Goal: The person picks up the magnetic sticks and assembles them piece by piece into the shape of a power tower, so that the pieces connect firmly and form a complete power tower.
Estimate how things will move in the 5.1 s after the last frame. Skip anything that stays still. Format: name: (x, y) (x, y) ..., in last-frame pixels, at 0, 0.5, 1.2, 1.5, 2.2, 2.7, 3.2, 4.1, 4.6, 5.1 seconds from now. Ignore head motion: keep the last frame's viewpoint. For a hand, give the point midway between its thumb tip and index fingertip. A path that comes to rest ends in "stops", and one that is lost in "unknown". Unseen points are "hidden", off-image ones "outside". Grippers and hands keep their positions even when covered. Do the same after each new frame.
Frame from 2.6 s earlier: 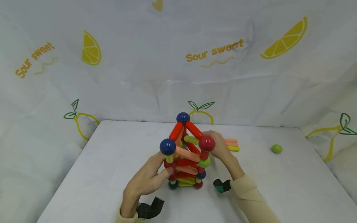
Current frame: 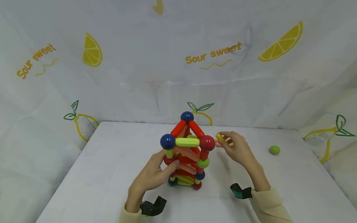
colorful magnetic stick tower: (187, 157) (188, 157) (188, 157) (188, 157) (187, 157) (187, 157) (187, 157) (188, 157) (187, 157) (196, 162)
light green magnetic stick: (187, 142) (187, 142) (187, 142) (187, 142) (187, 142) (187, 142) (187, 142) (187, 142) (187, 142) (201, 150)
yellow magnetic stick: (222, 139) (210, 119) (200, 122) (200, 123) (200, 123) (200, 123) (200, 123) (200, 123) (200, 123) (213, 127)
peach magnetic stick: (219, 145) (219, 145) (219, 145) (219, 145) (220, 141) (200, 98) (188, 112) (188, 111) (188, 111) (193, 119)
left hand: (186, 155) (186, 155) (187, 156) (186, 155) (186, 155) (186, 155) (186, 155) (186, 155) (186, 155) (188, 166)
right hand: (223, 139) (212, 112) (207, 113) (221, 125) (219, 139) (204, 100) (193, 110) (194, 109) (217, 115) (227, 147)

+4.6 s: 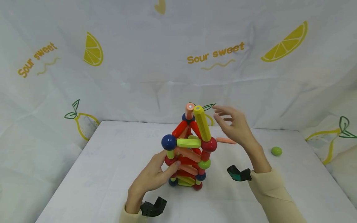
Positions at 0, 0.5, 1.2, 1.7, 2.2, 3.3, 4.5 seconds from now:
colorful magnetic stick tower: (189, 158) (197, 162) (196, 162) (195, 168) (197, 170) (204, 171) (204, 171)
light green magnetic stick: (189, 143) (202, 151) (208, 148) (212, 148) hidden (213, 141) (213, 141)
yellow magnetic stick: (202, 123) (216, 127) (216, 121) (216, 121) (219, 114) stops
peach magnetic stick: (190, 111) (195, 120) (193, 122) (194, 130) stops
peach magnetic stick: (226, 141) (227, 141) (245, 115) (229, 141) (215, 141) (228, 133) (227, 137)
left hand: (188, 156) (189, 167) (195, 164) (194, 167) (192, 136) (206, 138) (205, 137)
right hand: (219, 115) (228, 147) (248, 114) (231, 141) (228, 147) (226, 150) (275, 144)

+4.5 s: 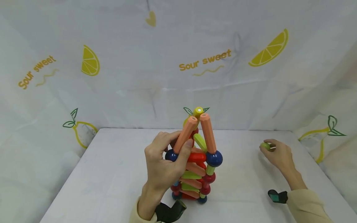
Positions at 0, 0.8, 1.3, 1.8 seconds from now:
green magnetic ball: (268, 147) (201, 104) (198, 108) (196, 111)
right hand: (268, 144) (204, 106) unknown

